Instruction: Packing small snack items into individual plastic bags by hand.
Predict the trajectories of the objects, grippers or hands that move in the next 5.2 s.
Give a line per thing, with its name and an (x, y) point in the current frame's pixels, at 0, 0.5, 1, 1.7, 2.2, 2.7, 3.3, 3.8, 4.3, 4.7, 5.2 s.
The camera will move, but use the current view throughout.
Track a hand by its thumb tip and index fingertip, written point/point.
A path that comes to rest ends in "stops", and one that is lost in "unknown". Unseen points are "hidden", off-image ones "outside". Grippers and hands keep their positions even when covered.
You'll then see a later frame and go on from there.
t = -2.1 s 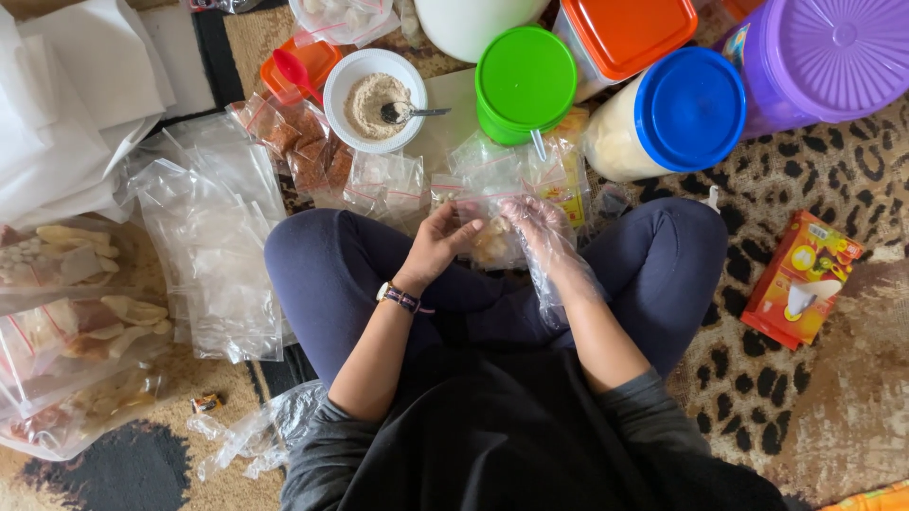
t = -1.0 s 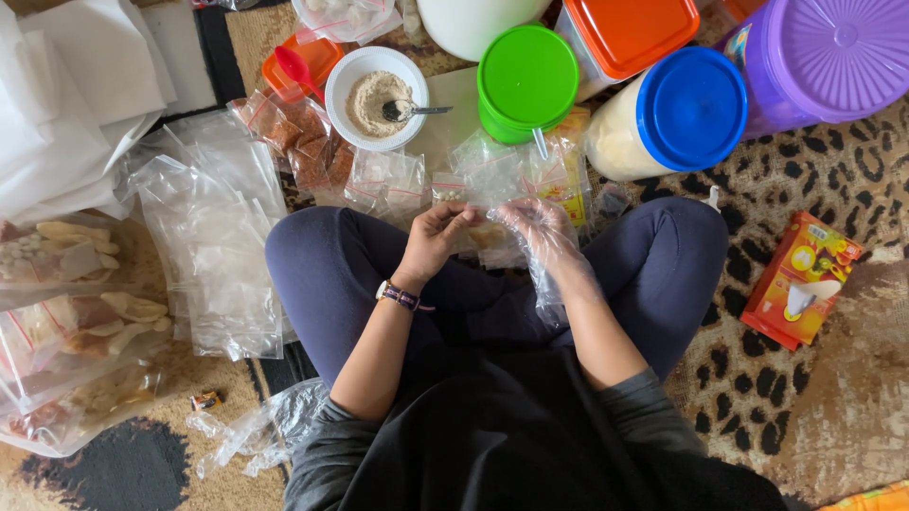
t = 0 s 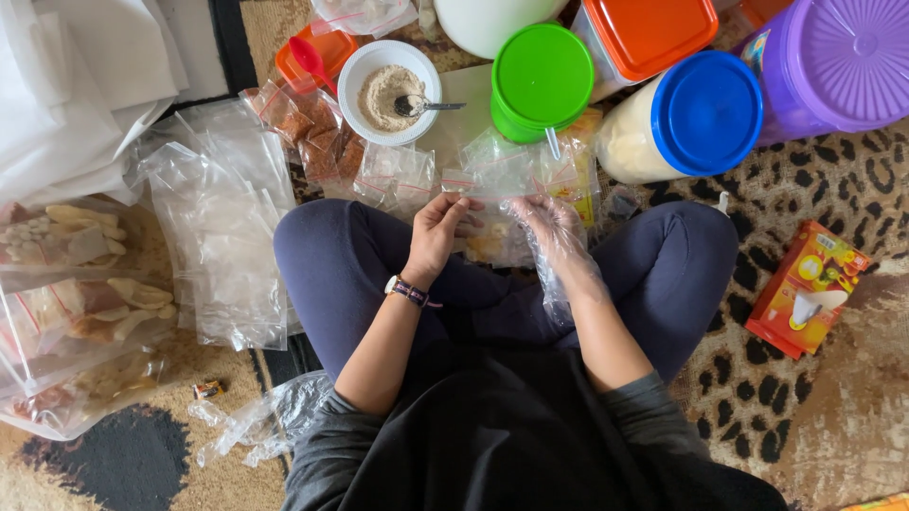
small clear zip bag of snacks: (491, 230) (492, 235) (492, 241) (501, 203) (495, 194) (468, 177) (492, 197) (502, 201) (495, 208) (496, 220) (495, 202)
left hand: (464, 200)/(471, 203) (468, 204)/(476, 207) (482, 211)/(485, 214) (477, 204)/(469, 193) (480, 214)/(471, 207) (467, 194)/(455, 194) (489, 220)/(477, 209) (492, 220)/(483, 214) (489, 221)/(483, 218) (485, 233)/(477, 225) (488, 229)/(479, 217)
right hand: (508, 204)/(516, 208) (515, 210)/(518, 210) (498, 209)/(501, 209) (505, 209)/(508, 206) (530, 196)/(508, 181) (574, 206)/(540, 188) (509, 210)/(509, 198) (500, 218)/(508, 216) (511, 219)/(514, 206) (508, 240)/(517, 203) (517, 195)/(518, 178)

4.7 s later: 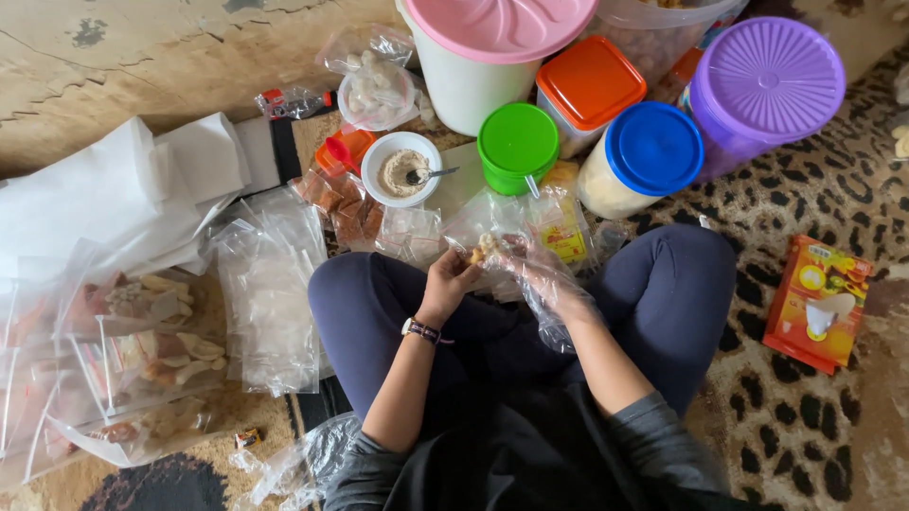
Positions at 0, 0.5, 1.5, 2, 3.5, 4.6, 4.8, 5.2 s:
small clear zip bag of snacks: (489, 250) (489, 238) (491, 226) (497, 236) (475, 238) (499, 248) (496, 243) (489, 241)
left hand: (484, 266)/(476, 261) (488, 266)/(479, 256) (493, 256)/(483, 239) (492, 256)/(486, 243) (474, 242)/(463, 230) (498, 267)/(489, 249) (486, 254)/(480, 254) (488, 259)/(478, 253)
right hand: (495, 256)/(503, 232) (501, 224)/(502, 213) (497, 201)/(501, 204) (519, 214)/(516, 184) (498, 245)/(499, 237) (512, 218)/(507, 230) (509, 209)/(501, 216) (518, 229)/(511, 221)

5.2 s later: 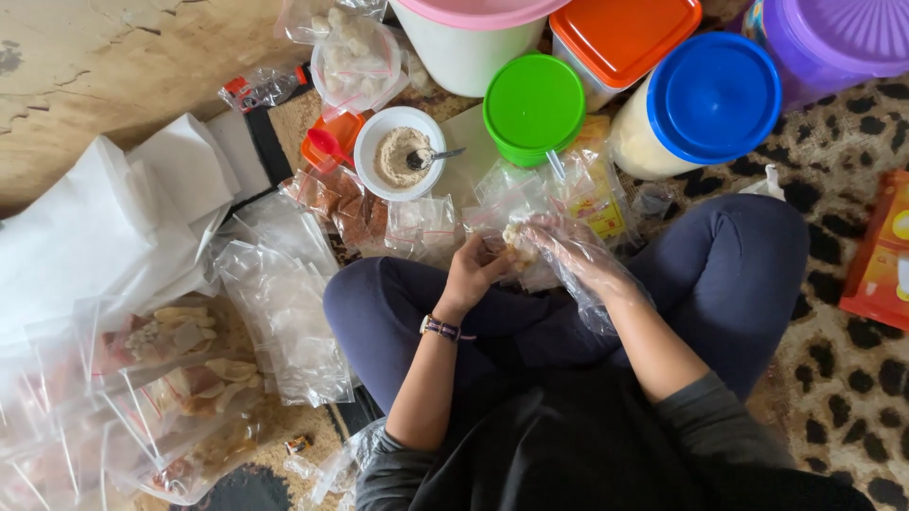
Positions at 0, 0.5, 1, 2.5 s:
small clear zip bag of snacks: (516, 238) (504, 230) (496, 224) (500, 233)
left hand: (516, 260)/(504, 252) (499, 251)/(489, 235) (501, 246)/(487, 234) (509, 247)/(490, 238)
right hand: (548, 222)/(538, 211) (547, 209)/(543, 198) (520, 244)/(521, 232) (520, 232)/(520, 214)

